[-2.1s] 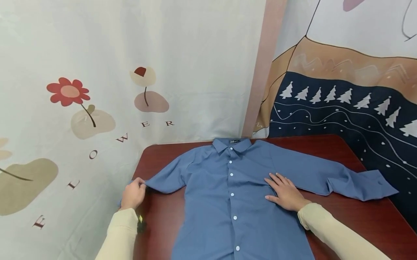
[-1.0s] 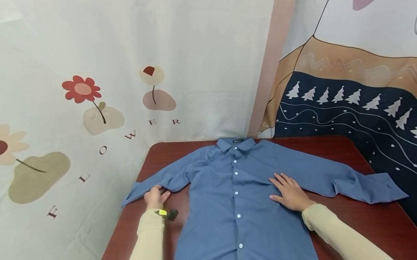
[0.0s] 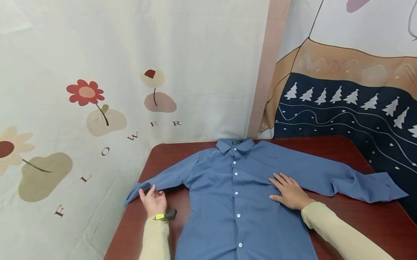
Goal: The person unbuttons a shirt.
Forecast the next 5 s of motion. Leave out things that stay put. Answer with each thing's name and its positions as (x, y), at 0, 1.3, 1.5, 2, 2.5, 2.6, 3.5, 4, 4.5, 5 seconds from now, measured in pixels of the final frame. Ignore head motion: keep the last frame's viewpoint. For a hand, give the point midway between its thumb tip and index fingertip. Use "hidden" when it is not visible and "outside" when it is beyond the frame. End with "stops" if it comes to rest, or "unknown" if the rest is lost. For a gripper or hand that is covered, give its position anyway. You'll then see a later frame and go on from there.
left hand: (141, 187) (113, 198) (119, 204) (151, 182) (194, 172) (194, 170) stops
right hand: (265, 189) (264, 188) (264, 188) (261, 187) (226, 221) (219, 227) (218, 236) (219, 228) (254, 188) (257, 192)

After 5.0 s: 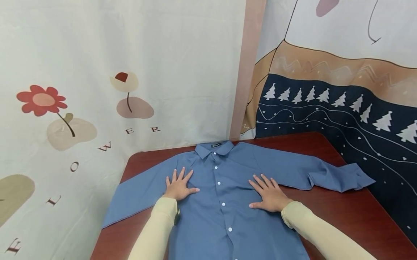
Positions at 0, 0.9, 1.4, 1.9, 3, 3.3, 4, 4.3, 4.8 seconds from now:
left hand: (189, 180) (199, 169) (200, 175) (201, 183) (201, 167) (200, 165) (204, 163) (208, 160) (209, 164)
right hand: (244, 194) (222, 167) (220, 175) (223, 183) (221, 163) (221, 163) (221, 157) stops

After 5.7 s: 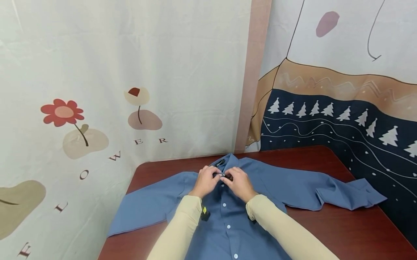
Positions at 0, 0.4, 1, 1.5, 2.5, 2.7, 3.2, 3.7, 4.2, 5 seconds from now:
right hand: (217, 178) (218, 176) (220, 173) (222, 170) (225, 166) (225, 166) (220, 176) (217, 179) (219, 177) (219, 173)

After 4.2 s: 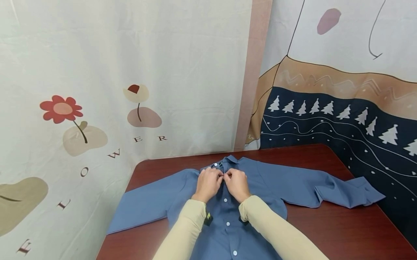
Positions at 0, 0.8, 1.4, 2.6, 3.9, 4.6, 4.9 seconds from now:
left hand: (218, 176) (217, 173) (216, 171) (212, 165) (215, 183) stops
right hand: (219, 175) (219, 171) (219, 170) (220, 186) (217, 182) stops

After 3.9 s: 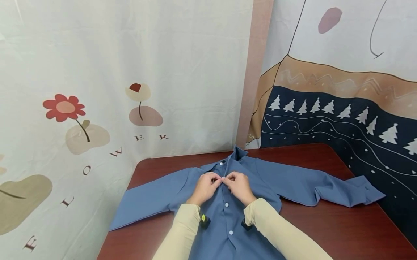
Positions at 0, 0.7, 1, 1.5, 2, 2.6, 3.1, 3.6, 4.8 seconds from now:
left hand: (216, 181) (217, 181) (217, 181) (216, 180) (214, 178) (219, 188) (222, 202) (221, 198) (222, 194)
right hand: (218, 180) (219, 181) (219, 180) (220, 179) (222, 177) (225, 175) (227, 174) (223, 190) (224, 192)

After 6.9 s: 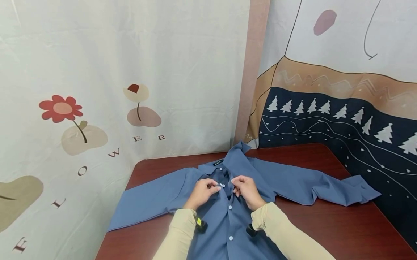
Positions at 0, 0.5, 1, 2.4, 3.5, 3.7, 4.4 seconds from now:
left hand: (214, 188) (224, 200) (223, 205) (222, 191) stops
right hand: (226, 182) (227, 179) (230, 178) (223, 191) (223, 188) stops

